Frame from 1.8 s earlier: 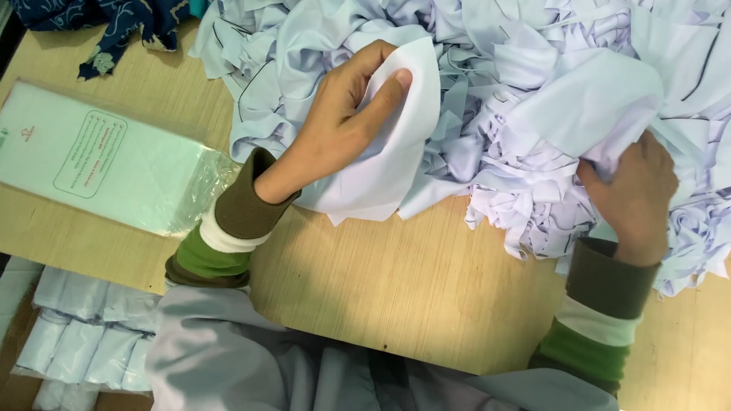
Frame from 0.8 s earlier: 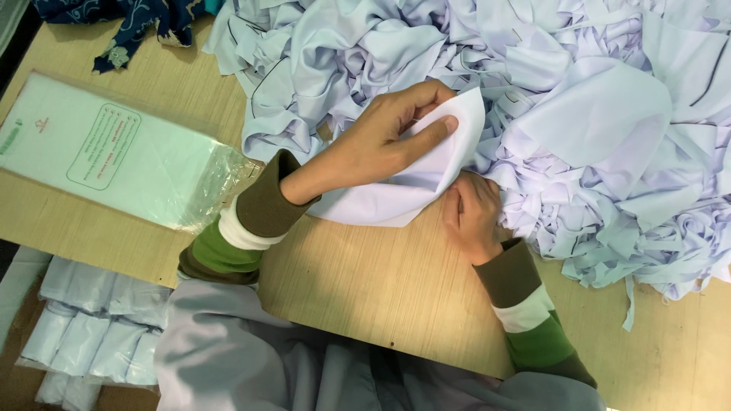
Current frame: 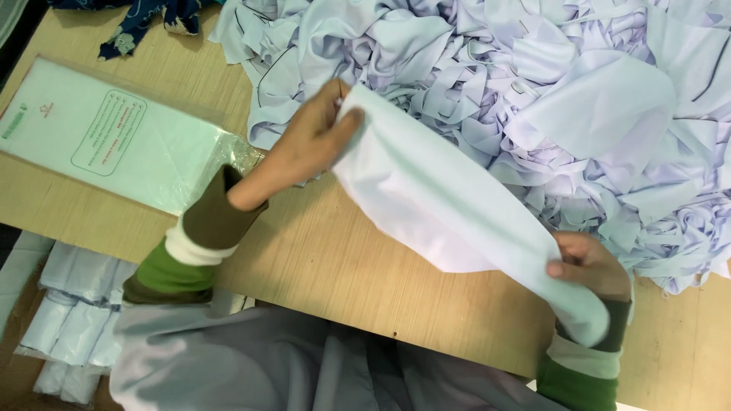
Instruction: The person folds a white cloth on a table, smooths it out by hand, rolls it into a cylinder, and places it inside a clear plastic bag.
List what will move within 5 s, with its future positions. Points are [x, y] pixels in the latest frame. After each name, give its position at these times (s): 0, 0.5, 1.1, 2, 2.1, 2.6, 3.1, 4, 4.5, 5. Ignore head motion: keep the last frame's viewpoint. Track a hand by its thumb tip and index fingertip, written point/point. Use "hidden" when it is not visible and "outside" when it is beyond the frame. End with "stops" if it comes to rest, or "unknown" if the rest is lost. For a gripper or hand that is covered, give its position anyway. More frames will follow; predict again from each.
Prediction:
white curved cloth piece: [451, 205] [414, 229] [412, 253] [406, 271] [405, 272] [407, 275] [409, 274] [404, 276] [406, 261] [416, 262]
left hand: [359, 112]/[357, 113] [334, 163]/[317, 168] [311, 208]/[322, 198] [292, 267]/[307, 264] [283, 272]/[304, 266] [323, 261]/[329, 226] [318, 264]/[318, 220] [320, 234]/[318, 233] [303, 266]/[302, 266] [345, 279]/[342, 243]
right hand: [549, 267]/[529, 254] [522, 230]/[517, 229] [540, 269]/[533, 265] [524, 307]/[507, 304] [527, 309]/[511, 291] [523, 286]/[529, 275] [541, 287]/[548, 279] [509, 276]/[511, 276] [513, 302]/[506, 308] [529, 305]/[546, 300]

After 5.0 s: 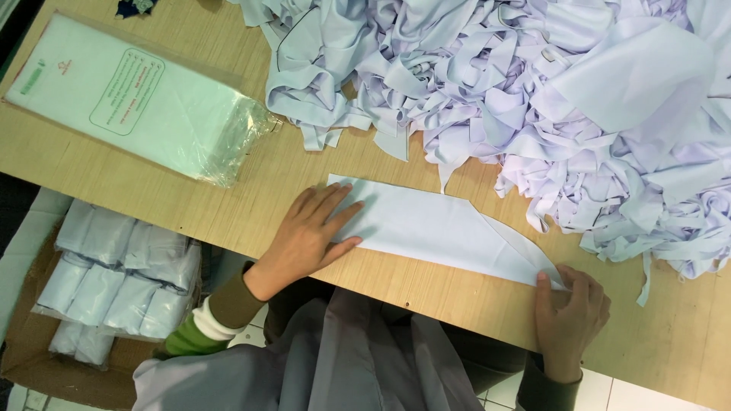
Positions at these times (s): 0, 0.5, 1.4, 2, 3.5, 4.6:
white curved cloth piece: [432, 228] [438, 228] [440, 231] [441, 231] [443, 232] [485, 212]
white cloth piece with dark edge: [637, 80] [637, 80] [637, 80] [637, 80] [637, 80] [494, 187]
left hand: [361, 239]/[360, 203] [361, 240]/[368, 210] [362, 241]/[361, 197] [402, 258]/[420, 230] [397, 250]/[391, 202] [496, 135]/[524, 121]
right hand: [542, 277]/[560, 272] [514, 286]/[515, 284] [553, 281]/[575, 276] [541, 278]/[566, 282] [502, 280]/[513, 261] [542, 184]/[570, 149]

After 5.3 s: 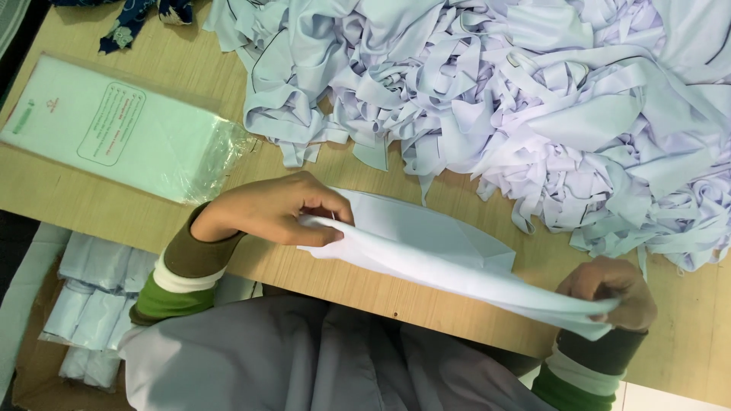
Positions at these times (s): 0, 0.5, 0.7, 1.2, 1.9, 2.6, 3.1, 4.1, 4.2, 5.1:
white cloth piece with dark edge: [457, 272] [421, 252] [424, 258] [485, 221] [423, 232] [422, 225] [434, 250] [413, 242] [410, 241] [409, 235]
left hand: [337, 237]/[341, 243] [416, 240]/[424, 230] [447, 259]/[459, 227] [424, 243]/[436, 229] [341, 218]/[366, 201] [378, 165]/[393, 161] [358, 246]/[354, 244] [333, 204]/[333, 198] [331, 201]/[333, 193] [321, 203]/[333, 177]
right hand: [586, 313]/[588, 314] [469, 252]/[488, 182] [435, 247]/[439, 205] [559, 179]/[541, 141] [534, 264]/[515, 237] [535, 240]/[538, 232] [548, 250]/[542, 242] [519, 249]/[527, 243] [525, 248]/[532, 239] [531, 250]/[527, 245]

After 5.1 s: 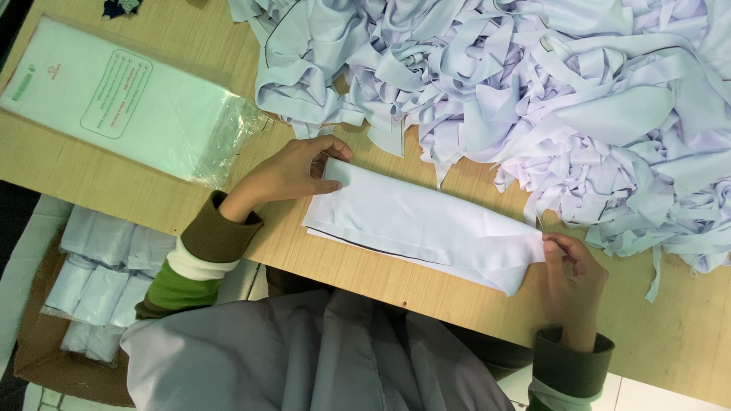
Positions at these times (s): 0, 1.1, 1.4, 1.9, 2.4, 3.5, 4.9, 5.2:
white curved cloth piece: [394, 258] hidden hidden hidden hidden [516, 254] [533, 286] [533, 286]
left hand: [337, 188]/[350, 161] [333, 178]/[346, 158] [330, 188]/[348, 166] [407, 286]/[429, 221] stops
right hand: [551, 245]/[546, 240] [541, 253]/[549, 241] [545, 250]/[555, 240] [541, 244]/[572, 230] [510, 258]/[524, 241] [505, 265]/[530, 240] [582, 297]/[602, 280] [553, 262]/[556, 247]

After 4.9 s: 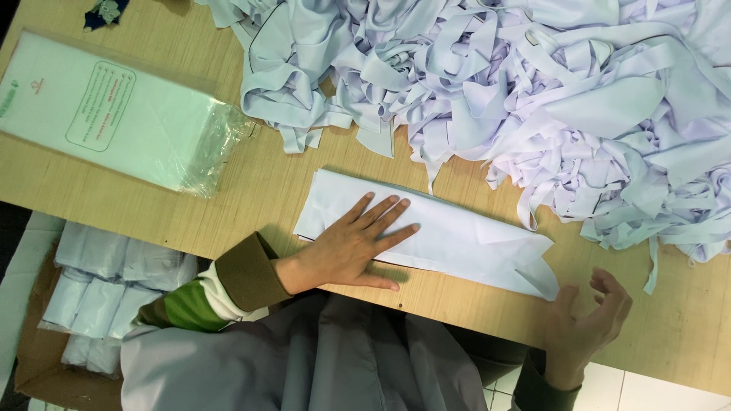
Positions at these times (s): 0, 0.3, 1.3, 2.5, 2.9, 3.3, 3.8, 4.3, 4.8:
long white cloth strip: hidden hidden hidden hidden hidden hidden [432, 97] [431, 41] [410, 81]
small white cloth scrap: [605, 106] [605, 106] [605, 106] [605, 106] [605, 106] [605, 106] [577, 82] [652, 34] hidden
left hand: [398, 291]/[418, 226] [399, 291]/[417, 226] [368, 266]/[375, 230] [310, 203]/[316, 170] [331, 189]/[332, 156] [429, 143]/[455, 110] [403, 121]/[397, 110] outside/[340, 26] outside/[356, 37]
right hand: [577, 290]/[597, 273] [546, 257]/[549, 241] [550, 247]/[557, 238] [553, 234]/[558, 234] [561, 237]/[566, 230] [465, 163]/[467, 120] [605, 87]/[607, 84] [702, 78]/[674, 46] [482, 121]/[503, 73]

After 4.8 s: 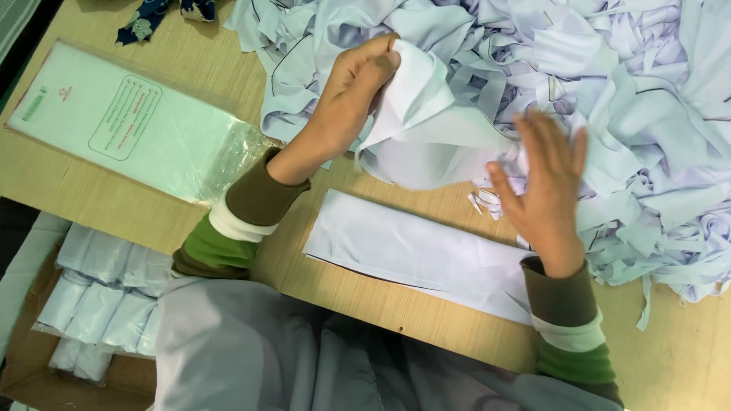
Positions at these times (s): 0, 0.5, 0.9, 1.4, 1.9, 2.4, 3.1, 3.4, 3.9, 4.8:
long white cloth strip: [434, 126] [422, 90] [426, 98] [486, 136] [477, 127] [360, 114] [475, 139] [472, 140] [504, 129] [496, 144]
left hand: [394, 53]/[387, 85] outside/[303, 26] outside/[284, 22] [450, 134]/[459, 98] [407, 130]/[398, 128] [369, 33]/[374, 50] [451, 117]/[452, 103] [420, 70]/[404, 52] [399, 115]/[396, 109] [453, 211]/[483, 195]
right hand: [493, 161]/[514, 119] [606, 166]/[627, 116] [623, 177]/[675, 132] [550, 149]/[540, 134] [601, 132]/[594, 107] [620, 149]/[611, 117] [489, 175]/[472, 163] [525, 184]/[528, 148] [631, 148]/[623, 130] [497, 210]/[484, 232]

